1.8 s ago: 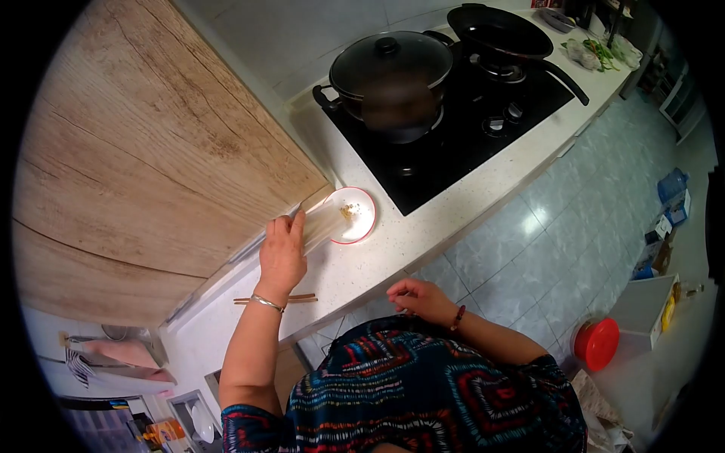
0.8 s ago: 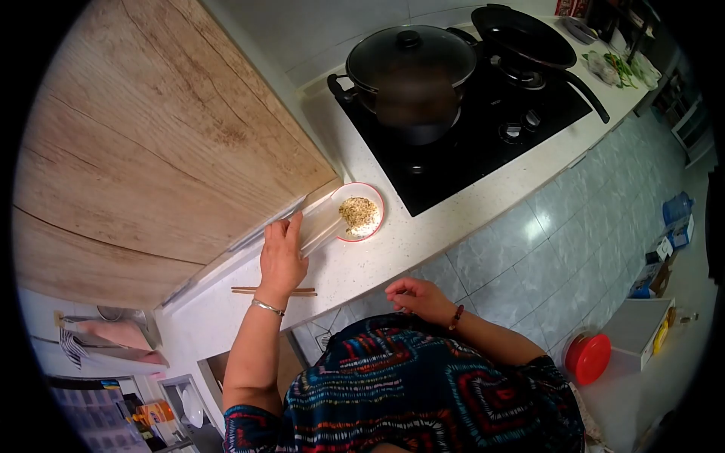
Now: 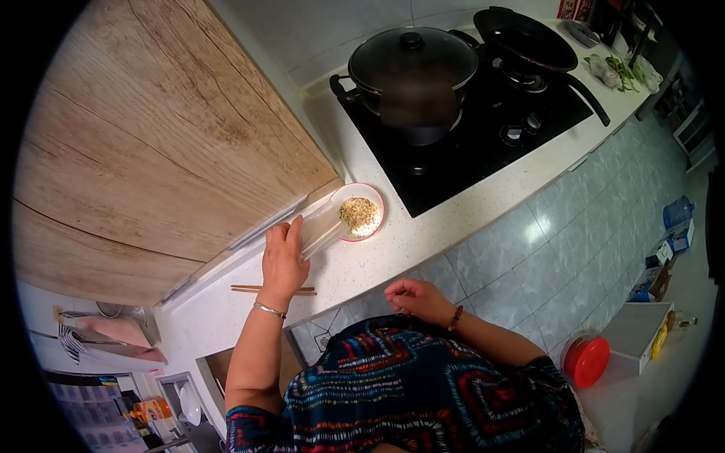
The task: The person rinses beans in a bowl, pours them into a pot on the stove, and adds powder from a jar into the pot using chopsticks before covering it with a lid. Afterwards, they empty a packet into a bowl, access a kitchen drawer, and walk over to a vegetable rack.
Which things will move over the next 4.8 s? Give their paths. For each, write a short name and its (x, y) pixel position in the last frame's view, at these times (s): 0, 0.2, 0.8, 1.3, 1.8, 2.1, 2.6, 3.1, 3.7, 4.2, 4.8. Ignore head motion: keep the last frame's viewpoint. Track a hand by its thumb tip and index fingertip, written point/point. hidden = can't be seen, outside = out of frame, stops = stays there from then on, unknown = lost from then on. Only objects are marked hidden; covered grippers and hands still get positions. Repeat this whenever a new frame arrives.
translucent packet of seasoning: (321, 228) (321, 227) (320, 227) (319, 224) (319, 226) (320, 228) (320, 229) (317, 230) (319, 229) (319, 228) (299, 234)
left hand: (300, 258)/(299, 219) (300, 258)/(299, 219) (306, 257)/(296, 216) (297, 250)/(296, 212) (300, 252)/(299, 215) (301, 255)/(301, 219) (301, 256)/(299, 220) (301, 257)/(297, 222) (305, 256)/(299, 220) (307, 254)/(298, 220) (303, 263)/(281, 232)
right hand: (391, 298)/(387, 294) (392, 299)/(388, 295) (391, 298)/(386, 294) (393, 298)/(388, 294) (394, 299)/(389, 295) (393, 300)/(389, 295) (396, 300)/(391, 296) (398, 300)/(392, 296) (400, 298)/(395, 294) (403, 296)/(398, 293) (368, 296)/(363, 287)

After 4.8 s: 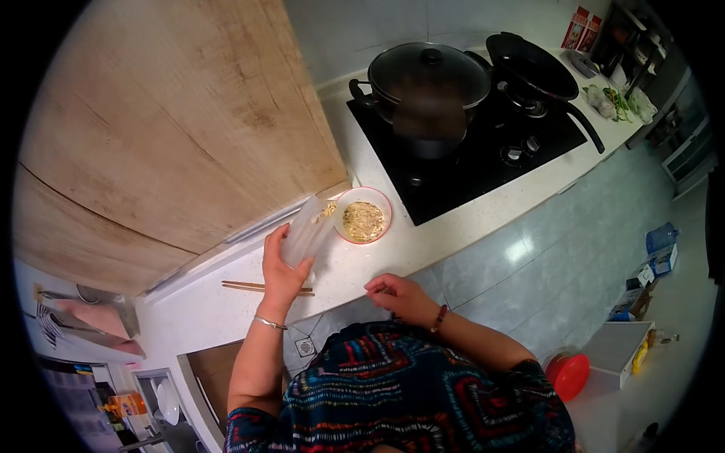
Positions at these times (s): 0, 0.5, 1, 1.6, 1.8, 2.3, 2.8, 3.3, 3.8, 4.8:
translucent packet of seasoning: (308, 231) (293, 260) (286, 271) (309, 297) (324, 311) (411, 346) (516, 375) (557, 362) (577, 321) (643, 297)
left hand: (309, 261)/(290, 228) (304, 283)/(260, 250) (288, 295)/(259, 261) (289, 292)/(288, 288) (308, 306)/(309, 302) (405, 335)/(410, 327) (520, 360)/(523, 352) (560, 356)/(558, 353) (589, 306)/(583, 303) (646, 285)/(651, 278)
right hand: (373, 297)/(368, 289) (294, 304)/(303, 258) (299, 289)/(297, 259) (331, 305)/(327, 296) (337, 318)/(335, 307) (430, 347)/(435, 334) (536, 366)/(544, 355) (547, 380)/(567, 346) (582, 321)/(587, 317) (647, 280)/(647, 281)

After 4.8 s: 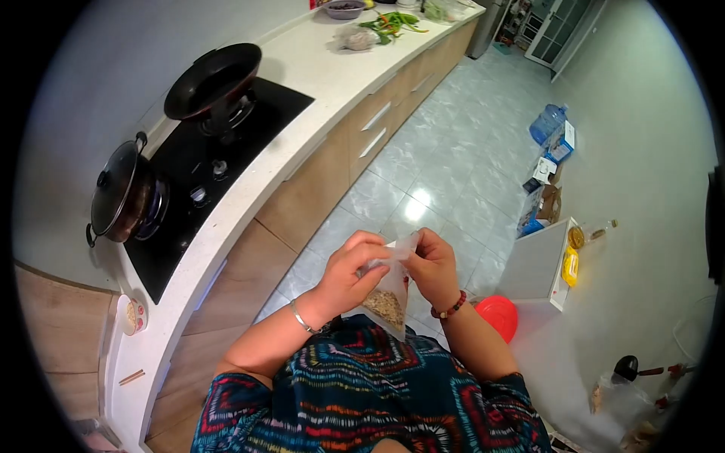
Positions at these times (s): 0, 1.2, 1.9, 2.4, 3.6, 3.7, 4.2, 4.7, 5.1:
translucent packet of seasoning: (389, 289) (409, 163) (406, 112) (443, 87) (389, 89) (391, 89) (412, 102) (403, 110) (405, 130)
wood-front drawer with silver handle: (375, 117) (375, 117) (375, 117) (375, 117) (375, 117) (375, 117) (381, 116) (421, 123) (431, 128)
crumpled clear plastic bag: hidden hidden hidden hidden hidden hidden hidden (386, 84) (384, 119)
left hand: (383, 269)/(385, 256) (415, 149)/(409, 147) (404, 98)/(406, 106) (428, 73)/(430, 76) (381, 83)/(381, 83) (380, 84)/(381, 84) (399, 101)/(400, 101) (390, 110)/(391, 109) (391, 130)/(394, 131)
right hand: (399, 251)/(402, 252) (422, 148)/(419, 144) (413, 94)/(411, 86) (441, 77)/(434, 67) (390, 77)/(387, 80) (391, 79)/(389, 82) (402, 91)/(399, 88) (433, 95)/(438, 99) (396, 133)/(397, 137)

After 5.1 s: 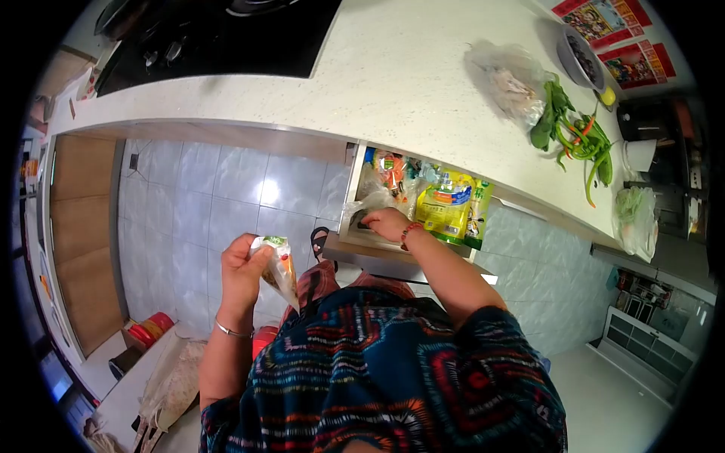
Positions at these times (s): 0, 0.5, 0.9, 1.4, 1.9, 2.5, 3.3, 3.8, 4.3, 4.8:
translucent packet of seasoning: (279, 270) (269, 277) (298, 276) (346, 289) (345, 286) (348, 300) (365, 285) (409, 214) (410, 209) (411, 204)
small metal binder clip: hidden hidden (369, 222) (369, 254) (420, 254) (391, 288) (393, 268) (407, 207) hidden hidden
crumpled clear plastic bag: (367, 202) (374, 193) (373, 198) (373, 198) (373, 198) (373, 198) (373, 198) (373, 198) (373, 196) (379, 185)
left hand: (269, 247)/(269, 251) (261, 258)/(260, 260) (296, 254)/(297, 254) (354, 279)/(361, 268) (359, 267)/(361, 263) (367, 287)/(363, 277) (374, 273)/(372, 249) (331, 233)/(324, 204) (337, 267)/(333, 264) (353, 251)/(350, 244)
right hand: (368, 222)/(367, 224) (369, 212)/(373, 212) (371, 221)/(374, 219) (378, 258)/(385, 250) (417, 270)/(448, 259) (410, 289)/(442, 294) (385, 277)/(408, 250) (404, 217)/(413, 211) (383, 206)/(388, 193) (359, 204)/(357, 204)

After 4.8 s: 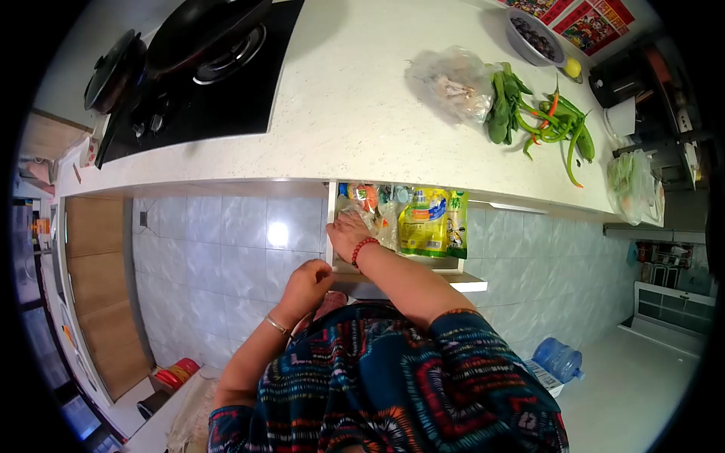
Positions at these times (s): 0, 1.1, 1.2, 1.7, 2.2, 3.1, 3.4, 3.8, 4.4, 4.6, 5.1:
wood-front drawer with silver handle: (402, 283) (396, 209) (390, 193) (390, 193) (390, 193) (390, 193) (390, 193) hidden hidden hidden hidden
left hand: (330, 278)/(327, 272) (343, 236)/(337, 222) (355, 239)/(349, 226) (452, 291)/(460, 280) (450, 307)/(449, 298) (418, 262)/(413, 261) (440, 261)/(434, 260) (528, 237)/(518, 238) (621, 282)/(618, 278) (601, 250)/(597, 245) (617, 241)/(615, 238)
right hand: (335, 235)/(335, 235) (383, 254)/(372, 240) (389, 253)/(379, 239) (414, 238)/(403, 229) (419, 239)/(407, 222) (499, 304)/(497, 291) (574, 338)/(575, 328) (615, 319)/(616, 312) (639, 315)/(639, 311) (647, 320)/(646, 316) (659, 302)/(659, 299)

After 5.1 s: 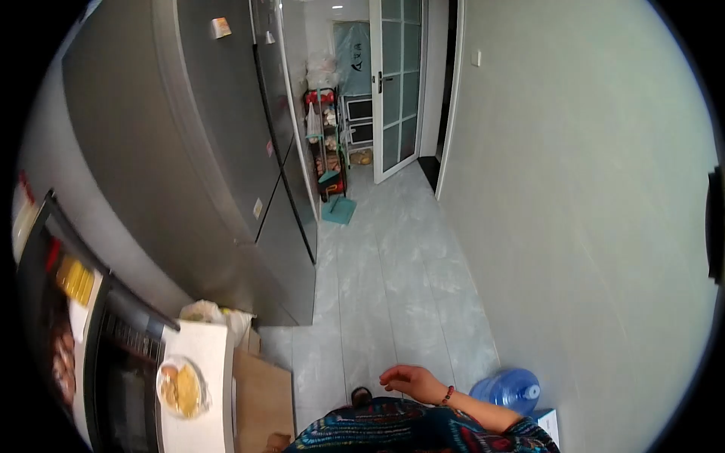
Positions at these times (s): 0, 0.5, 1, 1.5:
left hand: (296, 429)/(293, 430) (335, 276)/(331, 276) (314, 297)/(313, 298) (332, 161)/(330, 161)
right hand: (389, 385)/(381, 380) (397, 248)/(391, 248) (386, 170)/(382, 170) (373, 135)/(369, 136)

